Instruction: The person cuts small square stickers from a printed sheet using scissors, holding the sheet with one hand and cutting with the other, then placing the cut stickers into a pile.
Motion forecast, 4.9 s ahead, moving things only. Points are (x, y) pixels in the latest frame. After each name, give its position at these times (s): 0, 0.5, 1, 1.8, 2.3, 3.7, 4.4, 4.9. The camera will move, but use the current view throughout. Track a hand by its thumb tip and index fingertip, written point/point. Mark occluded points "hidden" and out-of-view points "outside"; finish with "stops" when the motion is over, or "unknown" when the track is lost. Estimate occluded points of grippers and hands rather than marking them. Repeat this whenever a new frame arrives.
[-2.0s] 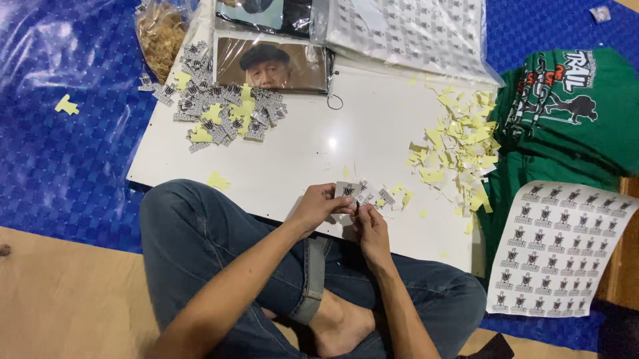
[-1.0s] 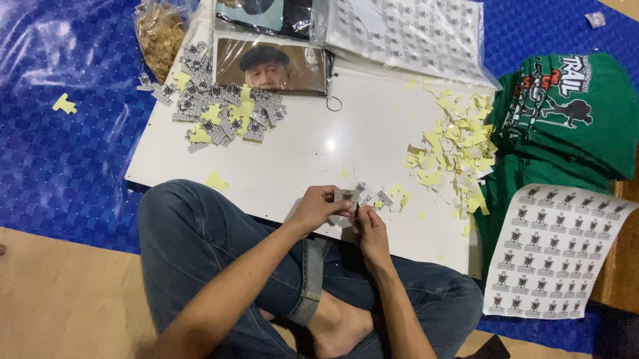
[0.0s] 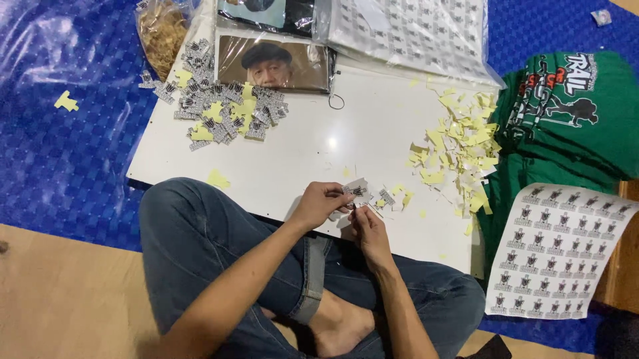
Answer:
left hand: (352, 197)/(351, 198) (354, 196)/(355, 195) (352, 197)/(352, 196) (355, 198)/(354, 197) (354, 197)/(355, 195) (356, 205)/(352, 207) (354, 194)/(349, 209) (353, 196)/(346, 210)

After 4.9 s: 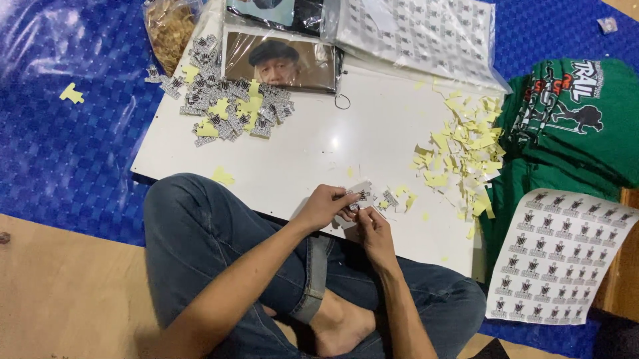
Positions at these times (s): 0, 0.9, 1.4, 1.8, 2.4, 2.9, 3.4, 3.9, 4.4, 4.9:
small black thread-snip scissors: (358, 213) (359, 213) (359, 213) (359, 214) (364, 212) (363, 214) (363, 214) (364, 214) (364, 214) (374, 213)
left hand: (359, 196)/(351, 211) (361, 195)/(356, 209) (360, 195)/(354, 209) (359, 196)/(355, 210) (358, 204)/(360, 204) (358, 203)/(358, 200) (356, 203)/(357, 199) (356, 204)/(359, 200) (356, 203)/(357, 200) (351, 196)/(352, 191)
right hand: (362, 210)/(355, 221) (363, 210)/(355, 223) (362, 209)/(357, 223) (364, 211)/(359, 224) (369, 208)/(360, 221) (367, 208)/(360, 219) (366, 208)/(359, 219) (368, 208)/(357, 221) (369, 208)/(358, 220) (382, 207)/(365, 216)

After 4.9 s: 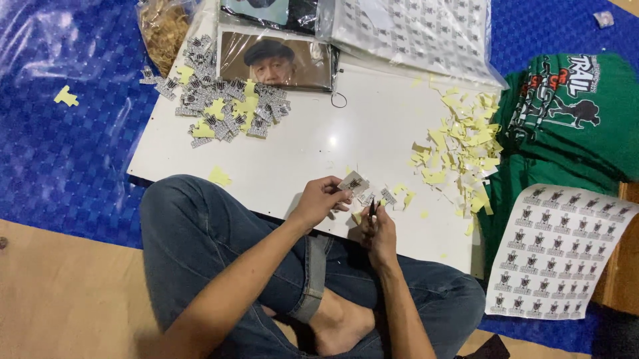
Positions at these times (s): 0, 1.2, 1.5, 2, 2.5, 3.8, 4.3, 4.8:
left hand: (349, 195)/(349, 189) (354, 195)/(354, 192) (355, 195)/(352, 200) (355, 200)/(352, 205) (355, 195)/(358, 200) (357, 198)/(359, 203) (358, 200)/(359, 197) (359, 201)/(355, 206)
right hand: (380, 204)/(363, 214) (365, 206)/(349, 216) (368, 205)/(355, 215) (367, 205)/(354, 216) (367, 205)/(354, 215) (369, 206)/(363, 221) (369, 206)/(363, 222) (369, 206)/(358, 218)

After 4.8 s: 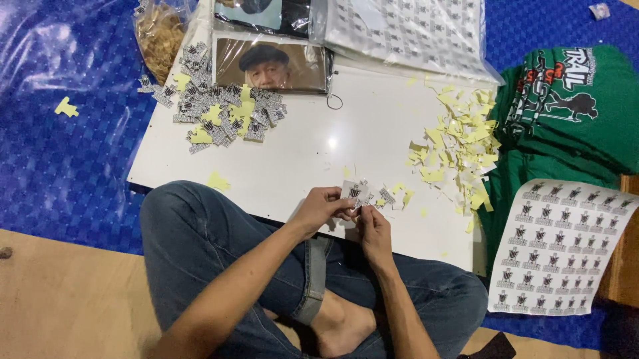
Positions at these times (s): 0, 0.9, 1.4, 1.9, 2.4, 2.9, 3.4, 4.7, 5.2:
small printed logo sticker: (352, 192) (350, 194) (352, 196) (354, 201) (353, 202) (354, 204) stops

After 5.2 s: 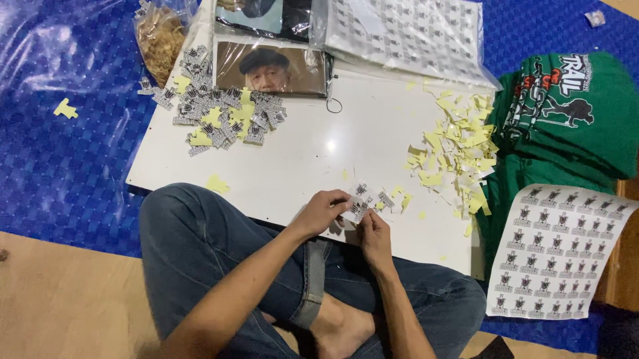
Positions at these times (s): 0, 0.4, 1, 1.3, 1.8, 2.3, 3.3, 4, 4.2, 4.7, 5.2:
small black thread-snip scissors: (360, 220) (361, 220) (362, 220) (360, 219) (360, 219) (360, 218) (361, 215) (359, 215) (359, 218) (372, 211) (371, 218)
left hand: (351, 203)/(356, 203) (351, 200)/(355, 201) (356, 211)/(356, 205) (351, 203)/(353, 201) (350, 202)/(353, 201) (351, 203)/(354, 202) (352, 208)/(355, 205) (350, 205)/(352, 205) (353, 209)/(353, 210) (355, 217)/(357, 213) (361, 195)/(353, 206)
right hand: (364, 211)/(359, 229) (365, 210)/(360, 229) (366, 211)/(359, 225) (366, 210)/(361, 225) (364, 211)/(360, 226) (365, 211)/(362, 226) (366, 209)/(359, 224) (365, 211)/(359, 230) (363, 208)/(359, 231) (376, 204)/(363, 217) (350, 216)/(354, 219)

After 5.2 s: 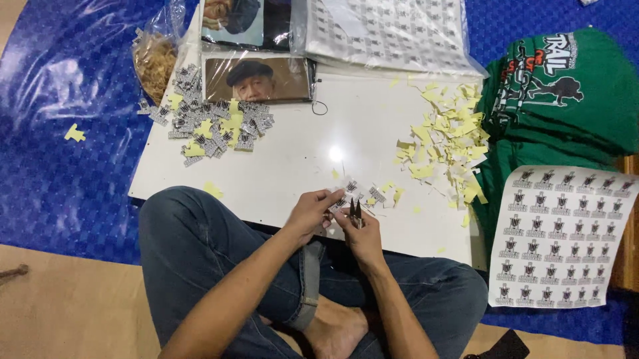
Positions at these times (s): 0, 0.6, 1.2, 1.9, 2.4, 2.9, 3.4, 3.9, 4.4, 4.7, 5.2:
small black thread-snip scissors: (355, 212) (364, 213) (370, 211) (353, 239) (341, 230) stops
left hand: (344, 191)/(339, 203) (344, 197)/(341, 203) (345, 208)/(342, 205) (328, 209)/(326, 211) (335, 210)/(331, 211) (337, 212)/(331, 211) (339, 214)/(335, 210) (340, 216)/(334, 211) (342, 218)/(337, 212) stops
right hand: (334, 212)/(339, 215) (341, 211)/(346, 222) (354, 208)/(354, 215) (363, 233)/(344, 235) (346, 228)/(333, 229) (347, 225)/(336, 229) stops

